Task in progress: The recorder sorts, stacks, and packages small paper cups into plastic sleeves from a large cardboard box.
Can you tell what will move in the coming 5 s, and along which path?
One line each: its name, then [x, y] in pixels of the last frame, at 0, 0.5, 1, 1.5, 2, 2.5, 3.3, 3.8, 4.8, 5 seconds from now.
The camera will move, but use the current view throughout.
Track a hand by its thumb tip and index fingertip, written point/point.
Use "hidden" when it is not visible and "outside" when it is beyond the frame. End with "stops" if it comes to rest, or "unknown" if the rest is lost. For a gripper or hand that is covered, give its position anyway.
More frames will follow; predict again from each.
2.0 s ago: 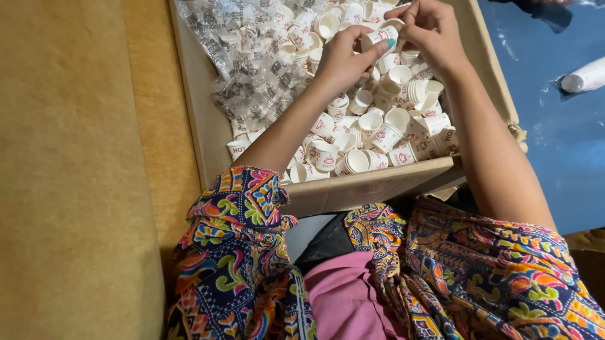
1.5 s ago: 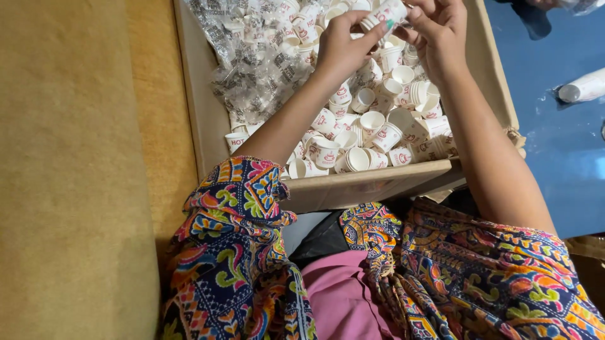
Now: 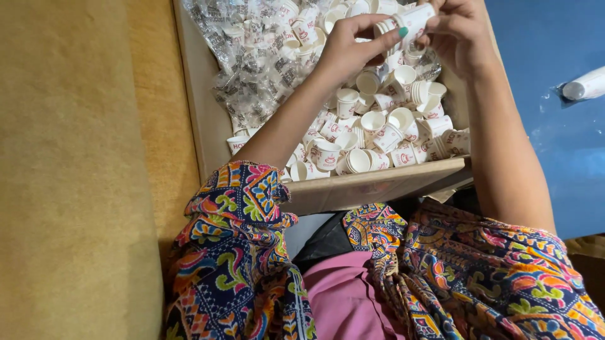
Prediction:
stack of white paper cups: [399, 26] [384, 14] [391, 24] [391, 41] [376, 26] [372, 26] [383, 42] [363, 14] [379, 19] [382, 21]
left hand: [399, 35]/[395, 23] [382, 14]/[376, 7] [387, 24]/[380, 15] [391, 31]/[369, 25] [373, 17]/[374, 17] [373, 13]/[368, 15] [387, 49]/[373, 51] outside/[364, 11] [386, 10]/[382, 17] [389, 11]/[381, 19]
right hand: [435, 20]/[432, 23] [371, 87]/[381, 65] [414, 21]/[430, 13] [419, 19]/outside [361, 77]/[362, 65] [366, 73]/[370, 61] [393, 37]/[389, 2] [345, 100]/[345, 69] [349, 113]/[351, 98] [357, 103]/[358, 87]

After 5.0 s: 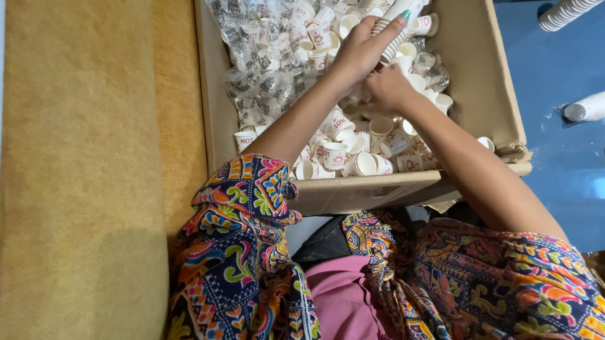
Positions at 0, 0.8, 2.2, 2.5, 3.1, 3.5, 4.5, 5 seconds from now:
stack of white paper cups: [395, 30] [395, 51] [358, 1] [357, 3] [356, 15] [360, 21] [370, 1] outside
clear printed plastic sleeve: hidden hidden hidden [413, 54] [424, 39] stops
left hand: [403, 21]/[394, 29] [410, 38]/[397, 45] outside outside/[348, 8] outside/[355, 6] outside/[360, 13] outside outside
right hand: [364, 109]/[366, 94] [429, 21]/[433, 4] [327, 172]/[326, 145] [352, 158]/[364, 136] [274, 168]/[271, 168] [304, 158]/[300, 146] [329, 86]/[328, 81] [330, 59]/[330, 35]

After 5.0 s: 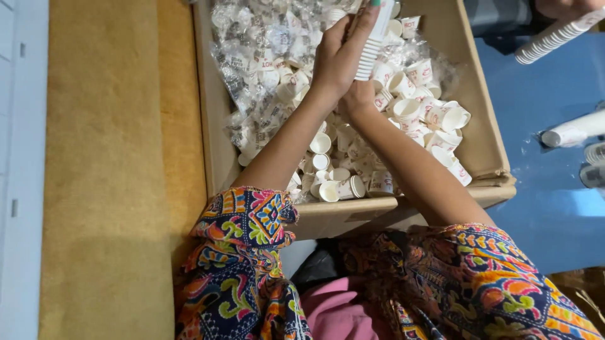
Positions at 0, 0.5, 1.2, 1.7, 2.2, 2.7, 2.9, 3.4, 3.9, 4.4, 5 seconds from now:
stack of white paper cups: [372, 42] [386, 39] [391, 60] [388, 87] [388, 94] [384, 69] [388, 65] [396, 95] [393, 75] [395, 68] [397, 89]
clear printed plastic sleeve: [435, 68] [435, 68] [447, 29] [458, 57] stops
left hand: [372, 11]/[372, 39] [387, 10]/[383, 39] [396, 33]/[389, 59] [409, 76]/[383, 84] [405, 82]/[389, 73] [391, 46]/[387, 56] [394, 45]/[389, 61] [406, 81]/[394, 89] [405, 60]/[393, 62] [405, 52]/[393, 63] [408, 75]/[396, 87]
right hand: [335, 89]/[335, 67] [358, 102]/[356, 80] [441, 55]/[452, 52] [438, 57]/[453, 49] [424, 66]/[425, 62] [379, 124]/[374, 114] [386, 108]/[386, 102] [434, 68]/[443, 69] [430, 70]/[426, 70] [376, 114]/[378, 93] [433, 67]/[446, 74]

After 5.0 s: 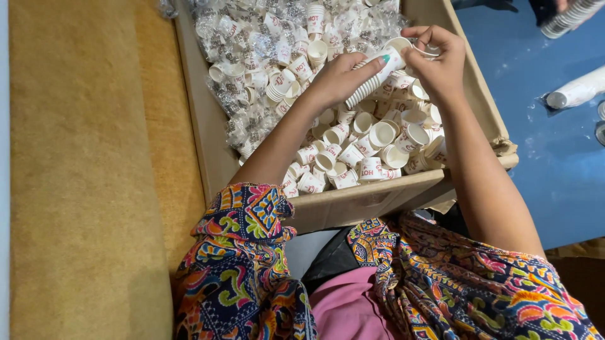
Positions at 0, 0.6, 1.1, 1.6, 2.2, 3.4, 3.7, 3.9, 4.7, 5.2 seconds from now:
stack of white paper cups: [374, 78] [365, 71] [383, 86] [383, 76] [376, 93] [352, 77] [345, 86] [344, 82] [341, 81] [353, 78]
left hand: [382, 63]/[374, 76] [374, 53]/[361, 51] [386, 78]/[380, 77] [391, 70]/[382, 66] [383, 85]/[372, 73] [358, 66]/[356, 51] [354, 69]/[348, 57] [357, 66]/[347, 61] [349, 69]/[348, 61] [356, 68]/[351, 52]
right hand: [408, 51]/[421, 56] [405, 60]/[417, 59] [447, 25]/[403, 31] [422, 36]/[417, 42] [403, 61]/[414, 63] [373, 63]/[387, 34] [378, 70]/[371, 46] [381, 66]/[383, 34] [388, 47]/[393, 33] [381, 47]/[383, 42]

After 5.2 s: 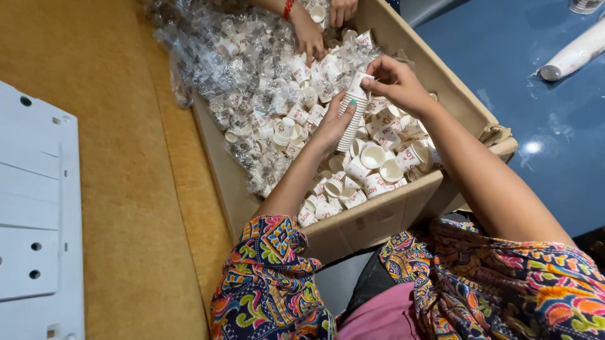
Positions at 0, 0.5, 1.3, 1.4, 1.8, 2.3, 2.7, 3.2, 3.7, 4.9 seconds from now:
stack of white paper cups: [353, 111] [358, 113] [358, 110] [359, 103] [374, 80] [562, 85] [550, 137] [563, 135] [563, 135] hidden
clear printed plastic sleeve: [390, 65] [390, 65] [390, 65] [390, 65] [390, 65] [390, 65] [390, 65] [390, 65] [391, 75] [536, 114]
left hand: [353, 103]/[347, 90] [356, 105]/[354, 96] [354, 104]/[354, 92] [353, 100]/[351, 86] [351, 97]/[347, 77] [336, 116]/[329, 111] [354, 131]/[348, 124] [366, 132]/[359, 124] [355, 124]/[354, 104] [509, 105]/[516, 104]
right hand: [366, 81]/[368, 76] [386, 86]/[391, 83] [371, 95]/[381, 58] [364, 102]/[386, 46] [362, 127]/[364, 84] [520, 119]/[558, 91] [520, 163]/[563, 123] [402, 126]/[399, 96] [383, 103]/[378, 87] [576, 65]/[574, 65]

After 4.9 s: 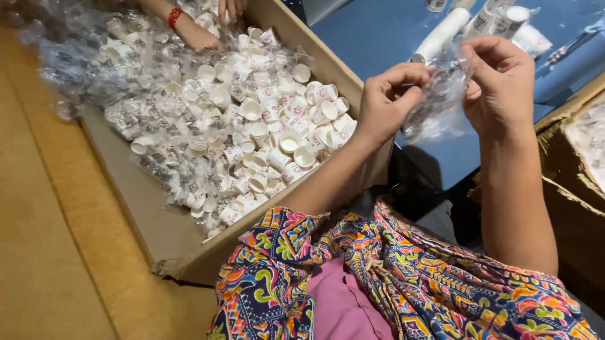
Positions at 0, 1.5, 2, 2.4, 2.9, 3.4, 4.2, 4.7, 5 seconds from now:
stack of white paper cups: hidden [445, 92] [446, 99] [466, 96] [462, 98] [463, 97] [456, 95] [455, 91] [452, 88]
clear printed plastic sleeve: [441, 96] [450, 77] [452, 85] [474, 90] [471, 89] [470, 91] [462, 90] [460, 85] [457, 81]
left hand: [420, 89]/[425, 88] [425, 115]/[424, 95] [421, 133]/[418, 119] [430, 127]/[429, 104] [425, 122]/[427, 103] [426, 122]/[428, 102] [422, 123]/[425, 107] [421, 122]/[423, 110] [423, 122]/[423, 105]
right hand: [468, 50]/[466, 50] [445, 99]/[442, 90] [441, 114]/[443, 108] [449, 111]/[450, 103] [447, 113]/[443, 107] [451, 118]/[443, 110] [441, 118]/[436, 113] [439, 115]/[436, 113] [437, 111]/[434, 108]

